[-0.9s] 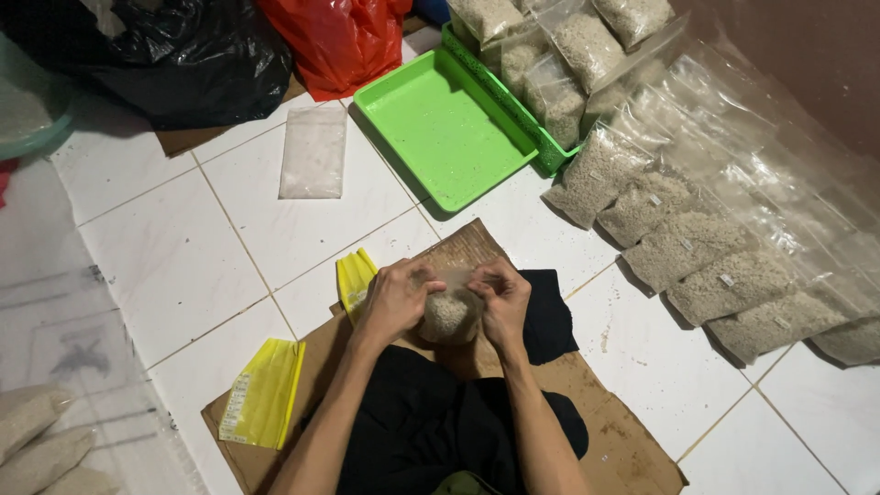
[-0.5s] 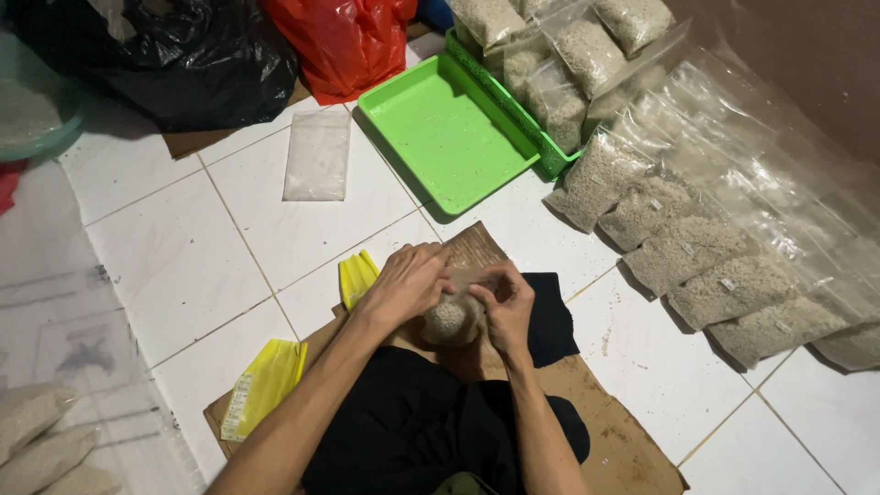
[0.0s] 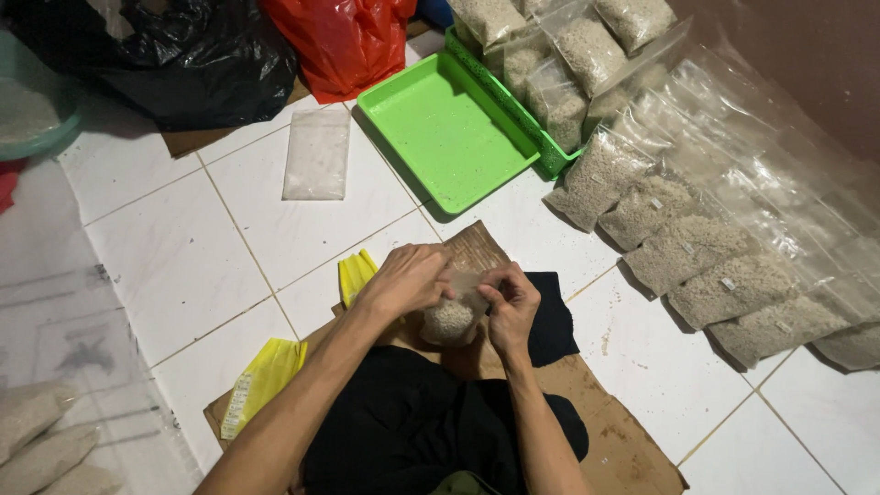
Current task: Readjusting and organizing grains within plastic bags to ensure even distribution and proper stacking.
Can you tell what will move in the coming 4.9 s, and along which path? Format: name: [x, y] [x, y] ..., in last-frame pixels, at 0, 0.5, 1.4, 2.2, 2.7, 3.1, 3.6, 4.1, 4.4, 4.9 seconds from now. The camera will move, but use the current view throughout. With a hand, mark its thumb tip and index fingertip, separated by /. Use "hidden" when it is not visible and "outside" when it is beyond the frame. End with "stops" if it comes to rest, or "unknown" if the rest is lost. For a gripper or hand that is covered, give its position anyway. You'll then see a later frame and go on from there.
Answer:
left hand: [440, 291]/[438, 279] [452, 285]/[443, 275] [439, 276]/[425, 267] [421, 266]/[429, 277] [422, 267]/[432, 278] [423, 267]/[434, 279] [426, 268]/[435, 282] [428, 270]/[439, 284] [428, 272]/[439, 286] [441, 275]/[436, 277]
right hand: [474, 282]/[481, 287] [477, 277]/[485, 281] [489, 267]/[515, 264] [478, 275]/[500, 251] [486, 272]/[514, 274] [476, 271]/[504, 291] [455, 275]/[482, 298] [427, 280]/[459, 293] [434, 283]/[462, 295] [480, 278]/[490, 277]

